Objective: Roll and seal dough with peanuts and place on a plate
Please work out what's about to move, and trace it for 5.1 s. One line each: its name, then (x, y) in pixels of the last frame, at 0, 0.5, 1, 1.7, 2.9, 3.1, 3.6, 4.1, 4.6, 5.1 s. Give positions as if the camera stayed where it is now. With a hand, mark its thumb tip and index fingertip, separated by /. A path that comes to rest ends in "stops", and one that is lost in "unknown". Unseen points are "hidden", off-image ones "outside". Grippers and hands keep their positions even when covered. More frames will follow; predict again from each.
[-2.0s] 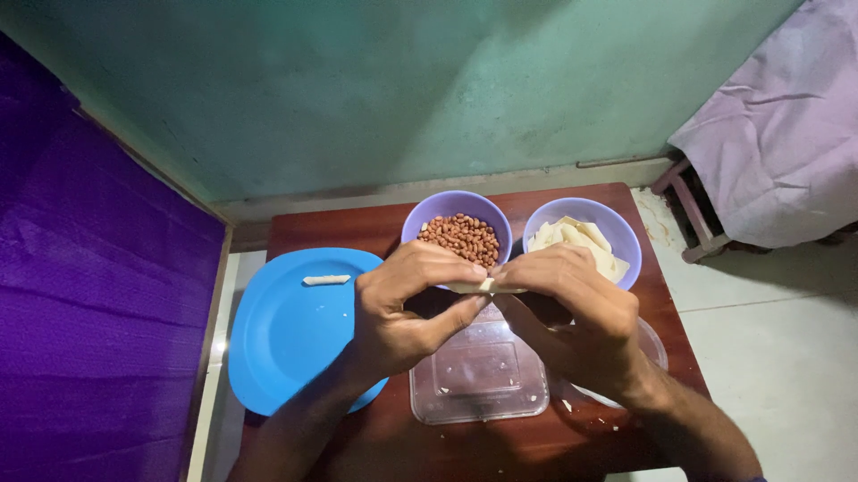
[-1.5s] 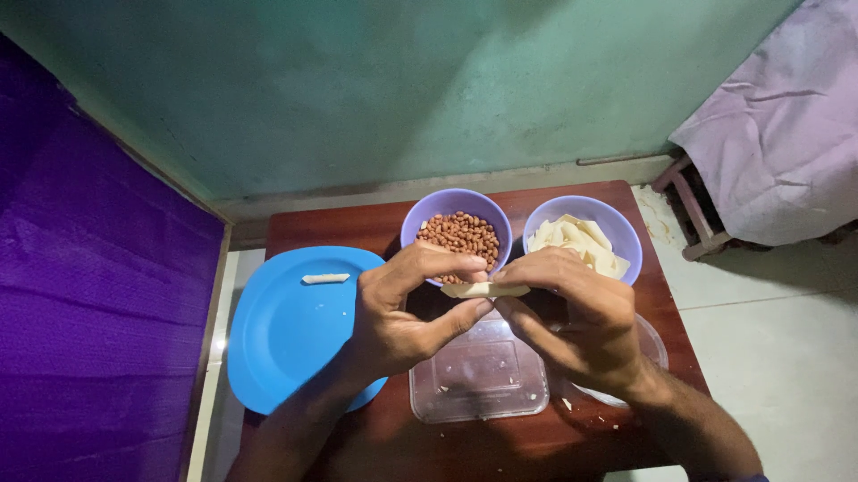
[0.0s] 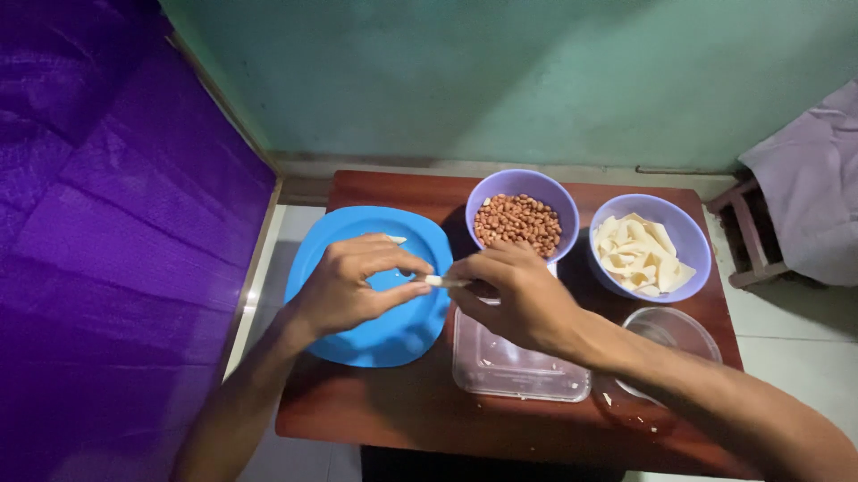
rolled dough stick: (440, 281) (384, 247) (378, 244) (375, 243) hidden hidden (453, 228) stops
left hand: (429, 282)/(432, 275) (369, 261)/(371, 242) (370, 251)/(370, 244) (362, 246)/(362, 240) (402, 220)/(370, 254) (444, 198)/(414, 227) (608, 219)/(592, 224) (602, 201)/(583, 205) (566, 237)/(554, 211) (538, 248)/(536, 220)
right hand: (455, 288)/(455, 278) (402, 250)/(403, 238) (404, 249)/(405, 249) (400, 244)/(402, 242) (495, 236)/(477, 237) (547, 235)/(572, 228) (710, 236)/(726, 246) (721, 234)/(713, 205) (684, 224)/(663, 211) (661, 239)/(659, 227)

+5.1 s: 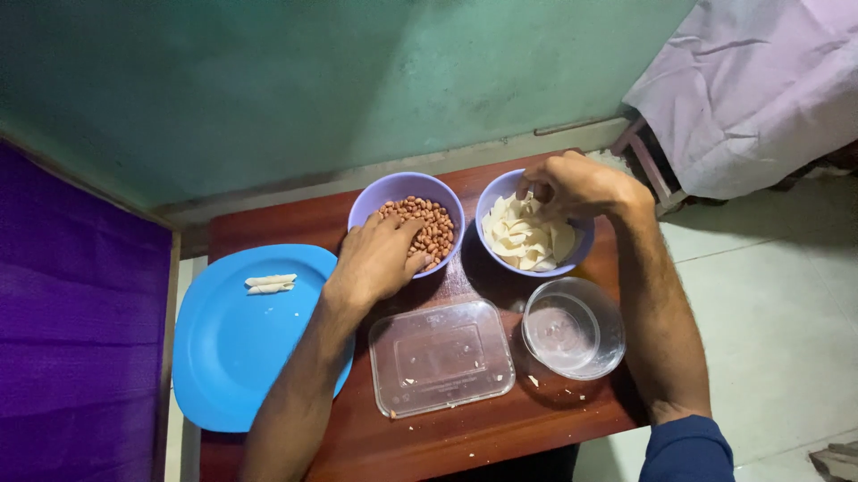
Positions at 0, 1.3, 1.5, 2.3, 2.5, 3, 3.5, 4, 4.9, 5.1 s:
flat dough square: hidden (460, 265) (455, 271) (440, 265) (441, 268) (443, 269) (446, 285) (437, 276) (430, 225) (423, 233)
left hand: (427, 257)/(421, 227) (474, 295)/(475, 260) (468, 296)/(457, 263) (441, 274)/(439, 293) (438, 272)/(442, 294) (428, 280)/(439, 299) (440, 312)/(407, 235) (435, 307)/(436, 302) (402, 286)/(362, 212) (434, 271)/(376, 217)
right hand: (535, 221)/(533, 209) (467, 274)/(458, 249) (469, 274)/(460, 257) (469, 279)/(457, 274) (467, 297)/(446, 261) (469, 309)/(437, 248) (474, 275)/(490, 260) (459, 275)/(453, 257) (495, 345)/(436, 224) (501, 349)/(428, 234)

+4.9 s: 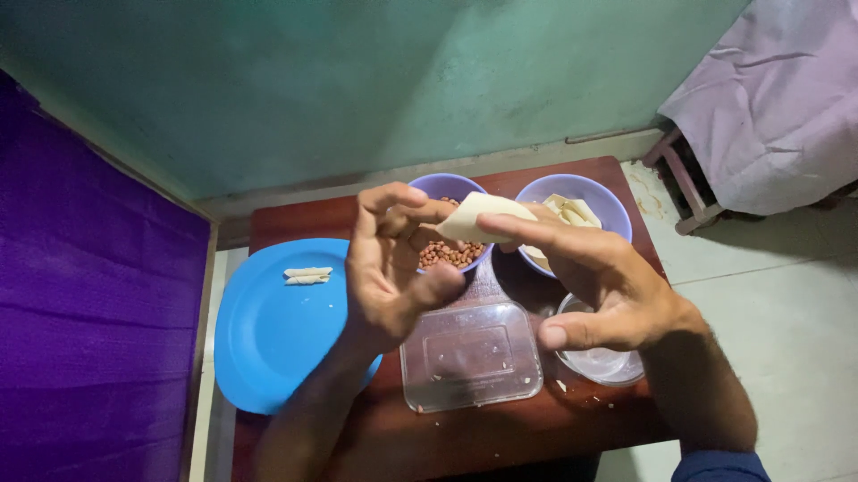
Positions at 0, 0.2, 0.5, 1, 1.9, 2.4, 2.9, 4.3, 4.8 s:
flat dough square: (483, 218) (474, 227) (483, 228) (501, 245) (490, 255) (484, 254) (480, 260) (499, 270) (486, 278)
left hand: (453, 276)/(417, 204) (480, 265)/(428, 210) (482, 259)/(440, 212) (492, 279)/(453, 220) (474, 253)/(443, 212) (486, 265)/(444, 210) (490, 270)/(449, 217) (478, 285)/(447, 197) (471, 271)/(460, 209)
right hand: (544, 336)/(486, 219) (553, 338)/(479, 228) (554, 310)/(495, 217) (516, 261)/(511, 189) (515, 242)/(505, 194) (487, 270)/(499, 202) (494, 255)/(504, 213) (513, 272)/(547, 251) (526, 250)/(516, 249)

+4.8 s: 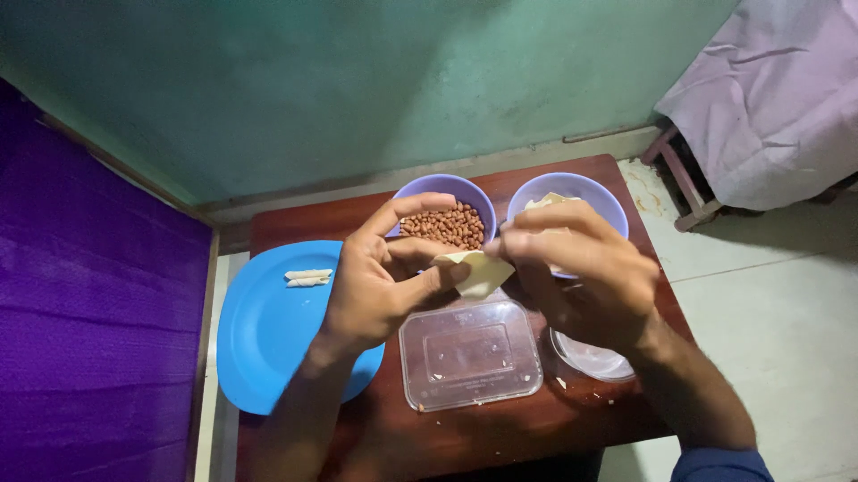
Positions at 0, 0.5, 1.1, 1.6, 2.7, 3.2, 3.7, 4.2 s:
flat dough square: (479, 273) (474, 277) (479, 278) (484, 264) (479, 253) (485, 266) (481, 271) (489, 268)
left hand: (464, 266)/(453, 206) (473, 264)/(466, 259) (475, 271)/(466, 275) (472, 257)/(466, 265) (464, 255)/(464, 266) (478, 283)/(468, 282) (461, 246)/(464, 277) (466, 254)/(465, 273)
right hand: (517, 245)/(507, 243) (480, 273)/(476, 261) (492, 249)/(473, 258) (478, 281)/(472, 263) (484, 269)/(475, 220) (493, 244)/(479, 257) (477, 284)/(470, 253) (498, 240)/(477, 245)

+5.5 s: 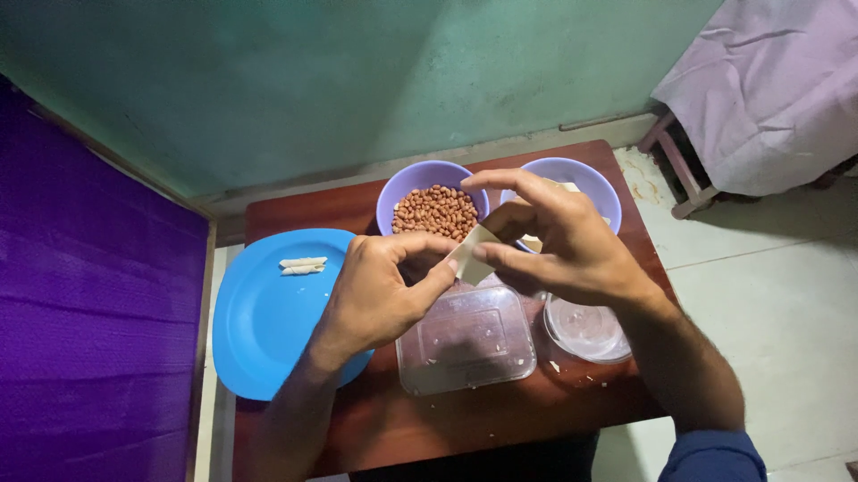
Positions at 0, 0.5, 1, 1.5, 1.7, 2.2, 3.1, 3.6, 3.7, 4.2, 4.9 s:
flat dough square: (472, 256) (462, 275) (456, 326) (468, 349) (469, 347) (462, 340) stops
left hand: (459, 259)/(470, 252) (433, 292)/(438, 247) (439, 342)/(433, 350) (440, 346)/(431, 369) (441, 347)/(436, 366) (474, 408)/(457, 351) (433, 334)/(434, 344) (437, 339)/(390, 360) (433, 333)/(389, 355) (421, 322)/(398, 330) (444, 244)/(438, 189)
right hand: (480, 255)/(462, 179) (467, 282)/(433, 209) (450, 308)/(427, 288) (461, 330)/(446, 315) (470, 320)/(441, 303) (455, 231)/(445, 220) (442, 184)/(441, 198) (421, 206)/(430, 215) (408, 210)/(424, 217) (421, 211)/(430, 216) (464, 194)/(464, 188)

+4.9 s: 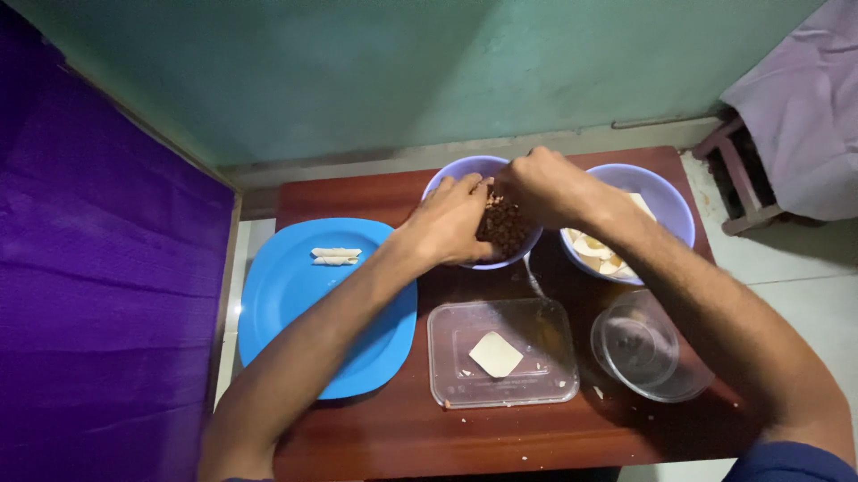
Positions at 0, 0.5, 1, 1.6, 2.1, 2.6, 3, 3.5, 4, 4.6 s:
left hand: (488, 249)/(486, 188) (468, 213)/(470, 191) (469, 210)/(474, 191) (464, 241)/(466, 189) (465, 212)/(472, 194) (479, 193)/(466, 199) (467, 239)/(462, 207) (467, 211)/(471, 198) (470, 253)/(471, 188) (468, 225)/(470, 211)
right hand: (516, 197)/(515, 190) (487, 207)/(480, 191) (510, 191)/(492, 183) (490, 221)/(484, 194) (498, 195)/(495, 178) (508, 202)/(507, 181) (481, 224)/(476, 202) (495, 199)/(487, 190) (486, 231)/(480, 216) (502, 219)/(489, 200)

